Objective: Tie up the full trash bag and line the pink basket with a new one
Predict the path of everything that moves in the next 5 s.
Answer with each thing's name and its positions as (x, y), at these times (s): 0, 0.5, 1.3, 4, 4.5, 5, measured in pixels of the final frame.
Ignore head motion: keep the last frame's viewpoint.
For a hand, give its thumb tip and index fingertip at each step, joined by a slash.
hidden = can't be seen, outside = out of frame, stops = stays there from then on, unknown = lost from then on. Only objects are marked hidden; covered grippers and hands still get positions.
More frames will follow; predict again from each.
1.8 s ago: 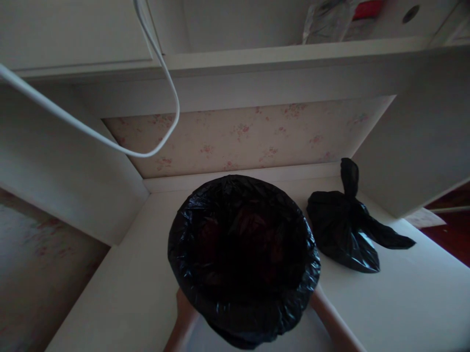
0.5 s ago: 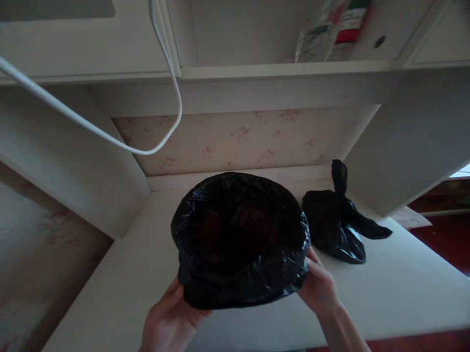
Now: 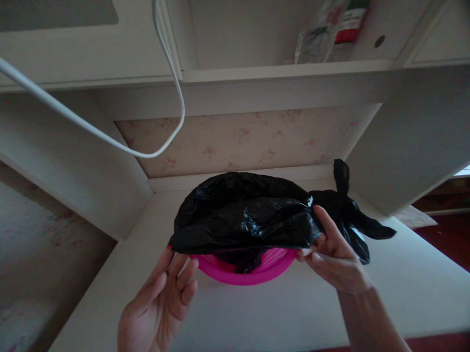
empty black trash bag: (242, 217) (240, 218) (237, 209) hidden hidden hidden
pink plastic basket: (242, 268) (242, 268) (242, 268) hidden (259, 225) (259, 231)
left hand: (171, 276)/(166, 244) (189, 246)/(175, 228) (186, 197)/(185, 185) unknown
right hand: (312, 254)/(314, 210) (302, 222)/(299, 197) (286, 180)/(276, 185) unknown

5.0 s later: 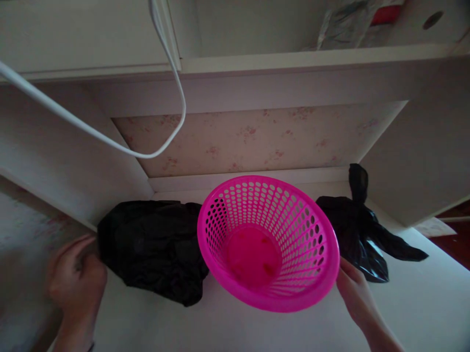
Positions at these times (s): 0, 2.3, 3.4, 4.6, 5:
empty black trash bag: hidden (136, 272) (176, 295) stops
full black trash bag: (356, 233) (369, 155) (258, 223) (262, 242) (267, 249)
right hand: (321, 255)/(318, 254) (397, 72)/(416, 60) (256, 204)/(263, 199) (280, 217)/(278, 223) (266, 230)/(256, 216)

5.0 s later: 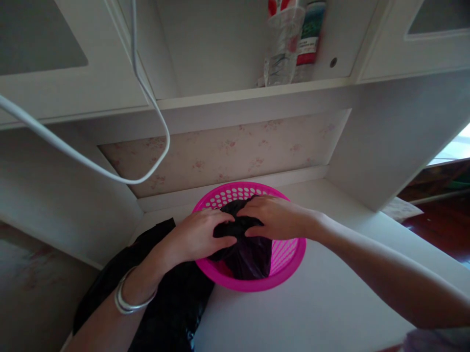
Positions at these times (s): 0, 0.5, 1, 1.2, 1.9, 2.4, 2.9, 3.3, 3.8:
full black trash bag: (246, 246) (245, 237) (245, 238) (246, 232) (237, 224) (237, 231) (247, 249) (251, 247) (252, 245)
left hand: (231, 238)/(234, 225) (208, 229)/(208, 230) (217, 227)/(219, 231) (200, 233)/(202, 232) (120, 220)/(120, 216) (191, 221)/(188, 200) (186, 316)/(208, 324) (207, 308)/(227, 315) (189, 260)/(184, 251)
right hand: (247, 231)/(238, 221) (274, 206)/(268, 205) (270, 201)/(269, 205) (280, 194)/(279, 194) (336, 180)/(337, 175) (267, 195)/(255, 183) (326, 255)/(322, 260) (306, 271)/(303, 278) (315, 226)/(314, 222)

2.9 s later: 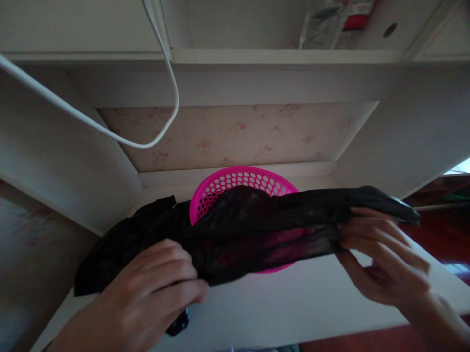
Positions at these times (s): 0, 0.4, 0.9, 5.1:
left hand: (187, 289)/(209, 299) (205, 282)/(223, 290) (190, 237)/(184, 227) unknown
right hand: (334, 247)/(332, 251) (304, 259)/(300, 265) (322, 218)/(321, 214) (271, 247)/(265, 241)

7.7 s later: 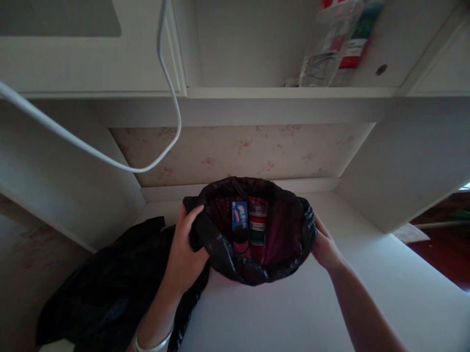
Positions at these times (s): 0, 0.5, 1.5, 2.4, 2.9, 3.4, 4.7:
full black trash bag: (251, 232) (251, 234) (247, 225) (247, 216) (240, 212) (243, 209) (241, 215)
left hand: (214, 234)/(200, 207) (198, 267)/(184, 245) (177, 221)/(188, 217) (200, 197)/(196, 187) (189, 180)/(184, 170) (138, 191)/(133, 184) (230, 213)/(224, 195)
right hand: (303, 222)/(295, 208) (311, 253)/(299, 260) (309, 208)/(296, 208) (279, 170)/(279, 153) (268, 165)/(269, 158) (344, 171)/(326, 165) (250, 233)/(234, 196)

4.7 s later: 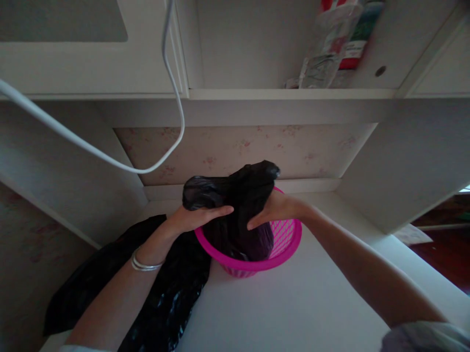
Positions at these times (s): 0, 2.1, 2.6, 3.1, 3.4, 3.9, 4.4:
full black trash bag: (241, 213) hidden (234, 277) (228, 267) (225, 265) (233, 267) (232, 266)
pink plastic basket: (253, 256) hidden (241, 188) stops

